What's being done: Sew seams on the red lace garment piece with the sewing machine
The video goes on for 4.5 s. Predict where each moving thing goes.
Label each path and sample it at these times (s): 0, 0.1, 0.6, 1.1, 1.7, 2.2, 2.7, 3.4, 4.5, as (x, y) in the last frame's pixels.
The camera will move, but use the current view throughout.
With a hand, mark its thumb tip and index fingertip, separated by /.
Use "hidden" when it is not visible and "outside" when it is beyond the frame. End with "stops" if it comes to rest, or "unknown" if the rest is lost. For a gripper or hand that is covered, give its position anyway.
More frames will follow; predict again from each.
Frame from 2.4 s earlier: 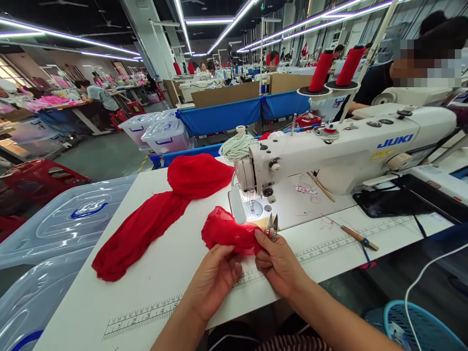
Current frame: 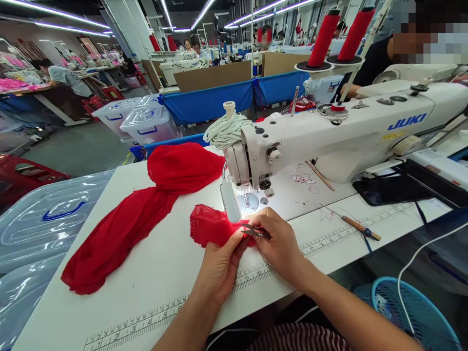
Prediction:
red lace fabric piece: (215, 226) (215, 226) (214, 227) (215, 227) (219, 238) (222, 240) (223, 236) (221, 237) (208, 284)
red-handled thread snips: (257, 232) (266, 225) (255, 230) (261, 226) (288, 229) (270, 235) (264, 230) (263, 229) (296, 218)
left hand: (244, 226)/(241, 221) (243, 226)/(238, 221) (243, 226)/(239, 221) (242, 226)/(237, 221) (235, 236)/(233, 236) (242, 233)/(243, 237) (243, 230)/(246, 232) (241, 230)/(243, 232) (235, 293)/(232, 274)
right hand: (254, 227)/(250, 231) (258, 223)/(257, 230) (258, 233)/(256, 223) (265, 228)/(257, 222) (277, 223)/(278, 234) (273, 241)/(268, 226) (269, 233)/(265, 223) (267, 233)/(264, 223) (244, 286)/(234, 264)

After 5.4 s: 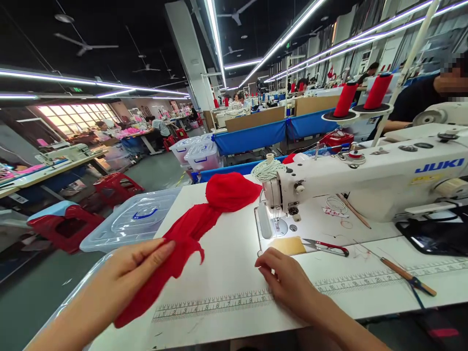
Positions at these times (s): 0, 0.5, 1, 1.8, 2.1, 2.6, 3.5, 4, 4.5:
red lace fabric piece: (167, 269) (209, 186) (230, 187) stops
red lace fabric piece: hidden hidden hidden (172, 238) (159, 217) (256, 293) (280, 281) (267, 274) (276, 276)
left hand: (185, 250)/(177, 251) (219, 152)/(222, 158) (226, 169)/(225, 168) (175, 217)/(173, 221) (144, 186)/(148, 191) (244, 282)/(253, 278) (259, 241)/(262, 240) (255, 240)/(258, 241) (257, 239)/(262, 244)
right hand: (264, 266)/(257, 271) (260, 277)/(256, 283) (260, 277)/(258, 285) (259, 281)/(256, 290) (258, 284)/(252, 289) (267, 266)/(261, 263) (287, 263)/(284, 262) (284, 299)/(274, 299) (302, 252)/(300, 258)

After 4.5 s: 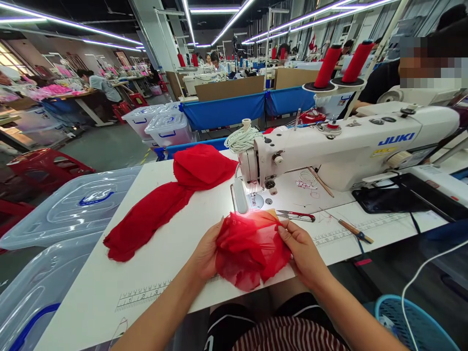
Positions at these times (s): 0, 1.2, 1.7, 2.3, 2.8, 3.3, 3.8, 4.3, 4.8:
red lace fabric piece: (251, 250) (238, 268) (242, 274) (233, 283) (243, 262) (248, 258) (259, 253) (258, 254) (259, 260)
left hand: (232, 217)/(237, 221) (235, 222)/(236, 220) (200, 286)/(217, 269) (243, 261)/(248, 246) (255, 233)/(257, 226) (256, 222)/(258, 227) (256, 214)/(256, 223) (251, 217)/(252, 223) (252, 216)/(250, 219)
right hand: (277, 224)/(274, 230) (243, 316)/(237, 300) (265, 265)/(255, 263) (239, 244)/(237, 232) (252, 226)/(254, 216) (253, 231)/(256, 228) (264, 211)/(265, 217) (264, 211)/(263, 214) (261, 221)/(259, 222)

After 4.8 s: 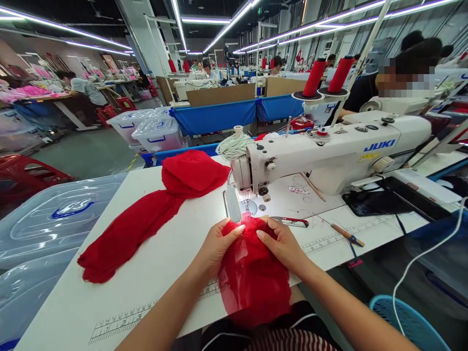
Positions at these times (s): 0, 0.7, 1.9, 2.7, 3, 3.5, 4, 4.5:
red lace fabric piece: (254, 273) (250, 281) (250, 278) (258, 267) (258, 261) (259, 253) (261, 252) (261, 256)
left hand: (246, 225)/(244, 229) (252, 241)/(242, 243) (252, 232)/(247, 237) (247, 220)/(246, 224) (244, 216)/(244, 219) (238, 210)/(239, 208) (241, 215)/(245, 214) (232, 231)/(249, 220)
right hand: (256, 231)/(253, 232) (255, 245)/(256, 236) (252, 234)/(256, 237) (260, 220)/(260, 222) (258, 222)/(252, 225) (260, 221)/(255, 225) (260, 223)/(254, 227) (261, 222)/(257, 228)

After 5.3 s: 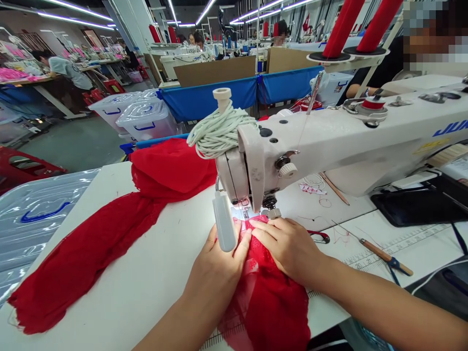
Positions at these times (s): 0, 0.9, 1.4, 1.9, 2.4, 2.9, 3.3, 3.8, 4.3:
left hand: (225, 248)/(246, 231) (224, 250)/(247, 233) (229, 240)/(248, 234) (231, 240)/(250, 231) (225, 245)/(246, 230) (222, 242)/(243, 231) (223, 243)/(246, 231) (225, 238)/(245, 235) (236, 244)/(250, 235)

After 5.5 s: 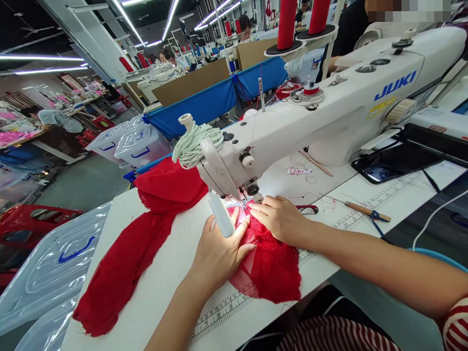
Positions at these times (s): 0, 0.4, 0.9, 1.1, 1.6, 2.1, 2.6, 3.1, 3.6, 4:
red-handled thread snips: (309, 209) (309, 209) (309, 209) (309, 209) (309, 209) (309, 209) (309, 209) (309, 209) (309, 209) (292, 209)
red lace fabric piece: (265, 257) (265, 256) (267, 257) (266, 255) (265, 253) (269, 251) (268, 250) (268, 246) (266, 243) (258, 238)
left hand: (251, 240)/(247, 221) (252, 241)/(248, 220) (255, 246)/(246, 219) (253, 243)/(247, 217) (254, 243)/(246, 216) (260, 254)/(247, 225) (262, 256)/(251, 226) (263, 252)/(250, 224) (258, 249)/(248, 219) (253, 275)/(256, 268)
right hand: (262, 217)/(254, 216) (263, 217)/(253, 215) (269, 218)/(255, 220) (269, 217)/(255, 220) (265, 215)/(254, 217) (265, 215)/(259, 223) (265, 212)/(268, 224) (264, 210)/(261, 218) (270, 207)/(258, 211) (299, 211)/(295, 209)

